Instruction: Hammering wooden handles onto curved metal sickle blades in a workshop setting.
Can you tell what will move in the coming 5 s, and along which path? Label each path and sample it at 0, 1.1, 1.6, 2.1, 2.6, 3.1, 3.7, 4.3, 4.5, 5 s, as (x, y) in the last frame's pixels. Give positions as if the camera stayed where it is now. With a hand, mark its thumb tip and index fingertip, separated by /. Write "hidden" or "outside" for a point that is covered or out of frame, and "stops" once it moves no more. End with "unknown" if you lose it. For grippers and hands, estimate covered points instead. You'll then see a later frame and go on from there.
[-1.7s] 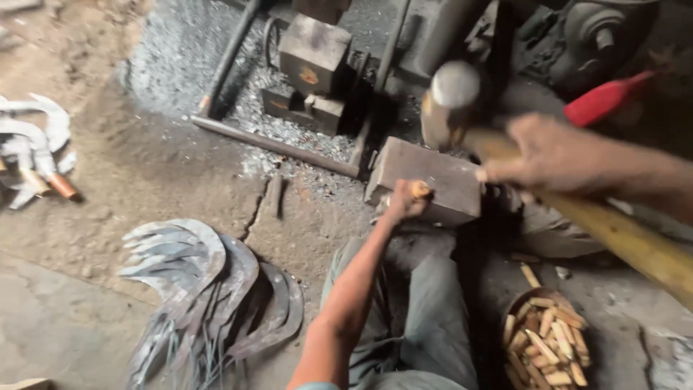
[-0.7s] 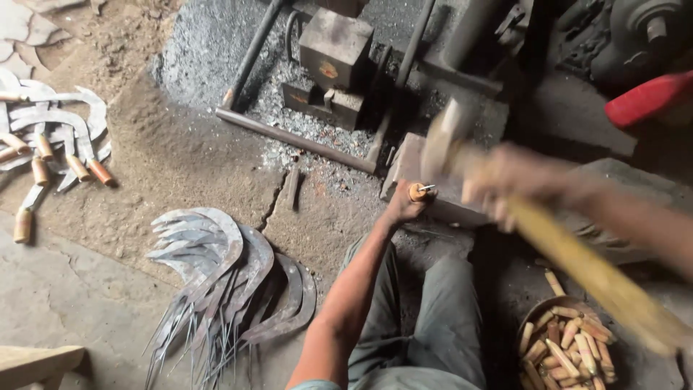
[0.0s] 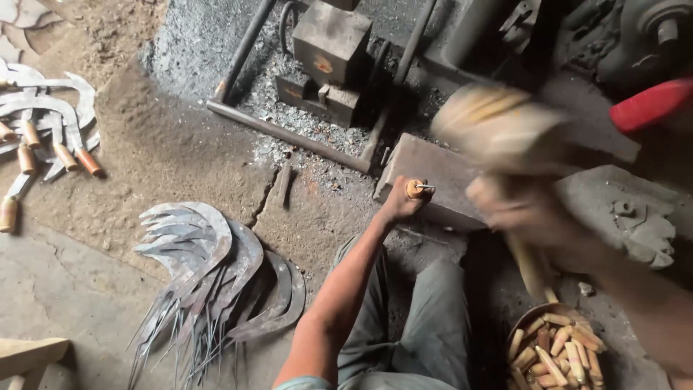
hammer with wooden shaft: (514, 190) (486, 245) (541, 181) (545, 200) (493, 222) (477, 242) (473, 255) (475, 254) (471, 251) (466, 243)
sickle with wooden handle: (415, 190) (400, 183) (407, 264) (418, 267) (416, 269) (410, 278) (390, 290) (365, 264) (380, 257) (386, 249)
left hand: (435, 189)/(420, 198) (410, 185)/(407, 186) (422, 217)/(423, 236) (433, 221)/(433, 240) (433, 222)/(432, 239) (433, 221)/(430, 235) (428, 223)/(421, 234) (368, 262)/(359, 264) (379, 248)/(383, 257) (385, 239)/(384, 246)
right hand: (476, 199)/(479, 191) (471, 206)/(476, 219) (538, 148)/(521, 170) (538, 167)/(523, 191) (479, 195)/(480, 214) (463, 208)/(466, 225) (458, 218)/(460, 238) (456, 238)/(459, 249) (454, 233)/(456, 247) (452, 225)/(451, 242)

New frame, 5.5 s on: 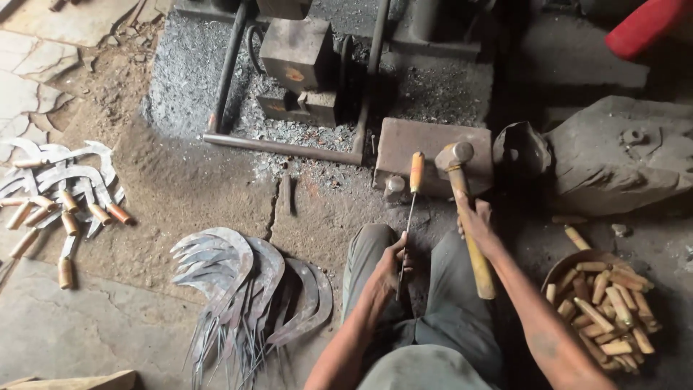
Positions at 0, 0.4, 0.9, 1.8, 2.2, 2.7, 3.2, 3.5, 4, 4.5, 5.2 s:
hammer with wooden shaft: (466, 211) (461, 175) (464, 204) (477, 207) (474, 202) (462, 193) stops
sickle with wooden handle: (407, 230) (409, 230) (384, 237) (347, 242) (334, 235) (319, 241) (193, 210) (38, 217) (15, 240) (15, 240) hidden
bare curved sickle blade: (318, 312) (318, 312) (318, 312) (318, 312) (318, 312) (318, 312) (318, 312) (318, 312) (318, 312) (287, 336) (246, 303)
left hand: (404, 232)/(401, 252) (405, 232)/(402, 255) (379, 230)/(387, 241) (333, 240)/(337, 246) (314, 248)/(317, 247) (310, 243)/(319, 244) (182, 223)/(192, 225) (33, 227)/(49, 227) (280, 306)/(278, 302) (303, 322)/(298, 316) (287, 231)/(295, 231)
right hand: (459, 192)/(458, 211) (451, 175)/(455, 189) (457, 187)/(457, 208) (466, 190)/(472, 206) (464, 195)/(476, 194) (372, 239)/(351, 230) (436, 217)/(437, 216) (433, 224)/(433, 222) (446, 202)/(452, 197) unknown

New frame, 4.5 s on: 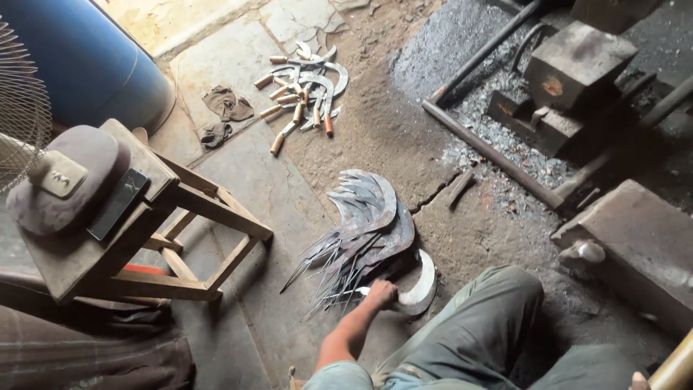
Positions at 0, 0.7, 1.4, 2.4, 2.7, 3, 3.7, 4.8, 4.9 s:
hammer with wooden shaft: (678, 363) (678, 363) (678, 363) outside outside (662, 367) outside outside outside
bare curved sickle blade: (414, 300) (488, 249) (662, 298) (665, 288) (658, 285) (649, 282) (659, 295) (645, 294) (632, 291)
left hand: (394, 303)/(394, 296) (475, 227)/(478, 234) (615, 311)/(604, 324) (637, 297)/(634, 316) (631, 296)/(622, 314) (625, 294)/(616, 309) (640, 303)/(634, 328) (617, 316)/(599, 329) (612, 314)/(596, 330)

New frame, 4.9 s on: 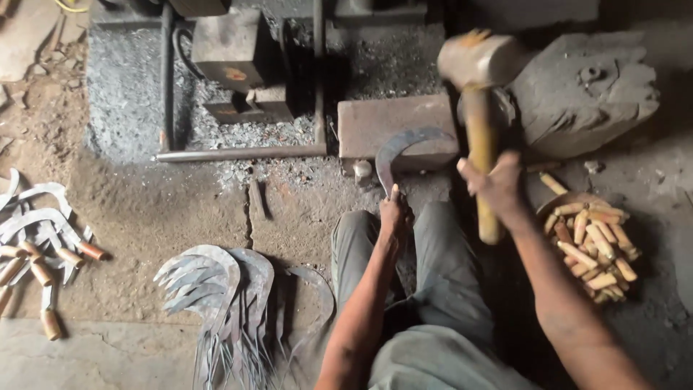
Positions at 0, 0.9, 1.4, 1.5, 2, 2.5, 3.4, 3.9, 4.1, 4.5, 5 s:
hammer with wooden shaft: (481, 130) (447, 169) (471, 165) (491, 140) (413, 169) (439, 119) (435, 167) (453, 174) (450, 178) (447, 186) (441, 184)
bare curved sickle blade: (384, 171) (370, 175) (407, 164) (417, 161) (395, 175) (405, 181) (401, 185) (401, 196) stops
short metal punch: (258, 199) (258, 199) (258, 199) (258, 199) (258, 199) (258, 199) (258, 199) (258, 199) (256, 194) (270, 194) (353, 134)
left hand: (397, 186)/(400, 203) (383, 188)/(388, 206) (402, 180)/(403, 187) (412, 181)/(407, 191) (398, 191)/(393, 202) (403, 206)/(397, 216) (400, 209)/(393, 220) (282, 202)/(288, 206) (256, 195)/(243, 193) (262, 178)/(265, 178) (361, 136)/(363, 133)
right hand: (460, 164)/(472, 176) (441, 187)/(451, 182) (455, 192)/(465, 193) (466, 180)/(474, 182) (410, 172)/(419, 177) (417, 169)/(424, 170) (431, 189)/(439, 189) (440, 197)/(449, 198) (438, 199)/(451, 200) (436, 204)/(448, 208) (432, 202)/(445, 204)

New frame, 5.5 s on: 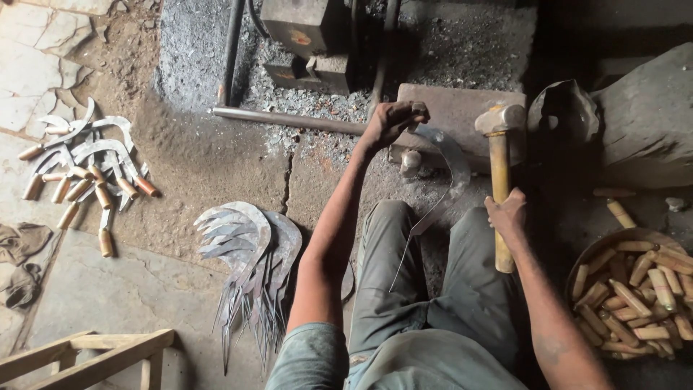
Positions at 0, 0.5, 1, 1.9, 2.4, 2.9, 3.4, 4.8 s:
hammer with wooden shaft: (500, 179) (499, 179) (606, 116) (506, 186) (503, 183) (512, 186) (520, 186) (506, 159)
bare curved sickle blade: (454, 192) (454, 192) (454, 192) (454, 192) (454, 192) (456, 186) (407, 164) (443, 138)
short metal punch: (416, 115) (416, 117) (415, 113) (338, 164) (316, 187) hidden hidden hidden
left hand: (418, 118)/(416, 117) (419, 122)/(418, 121) (418, 119)/(420, 112) (344, 147)/(345, 142) (350, 133)/(354, 131) (458, 151)/(463, 113) (376, 119)/(364, 122) (448, 137)/(440, 147)
right hand: (485, 196)/(500, 201) (481, 195)/(489, 197) (526, 159)/(535, 167) (487, 201)/(493, 204) (485, 198)/(492, 202) (493, 200)/(502, 208) (498, 199)/(505, 206) (487, 173)/(498, 174)

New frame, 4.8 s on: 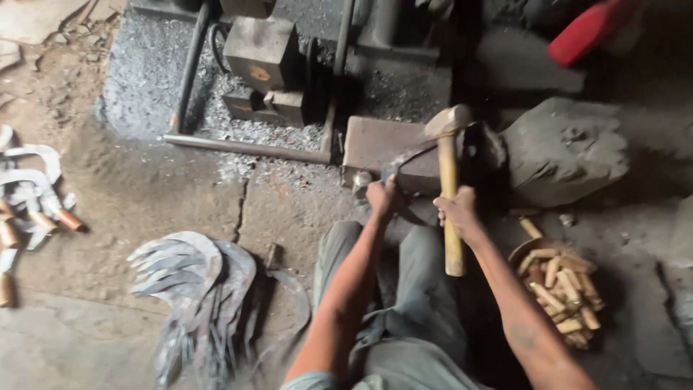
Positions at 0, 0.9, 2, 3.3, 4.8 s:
hammer with wooden shaft: (448, 182) (503, 135) (486, 160) (433, 164) (422, 197)
bare curved sickle blade: (392, 171) (379, 187) (356, 200) (341, 206) (289, 229)
left hand: (393, 173)/(386, 183) (380, 192)/(374, 203) (353, 210)/(362, 214) (332, 225)/(336, 216) (281, 244)/(296, 256)
right hand: (435, 194)/(443, 195) (476, 164)/(483, 174) (480, 173)/(464, 190) (430, 182)/(428, 192) (498, 273)/(502, 272)

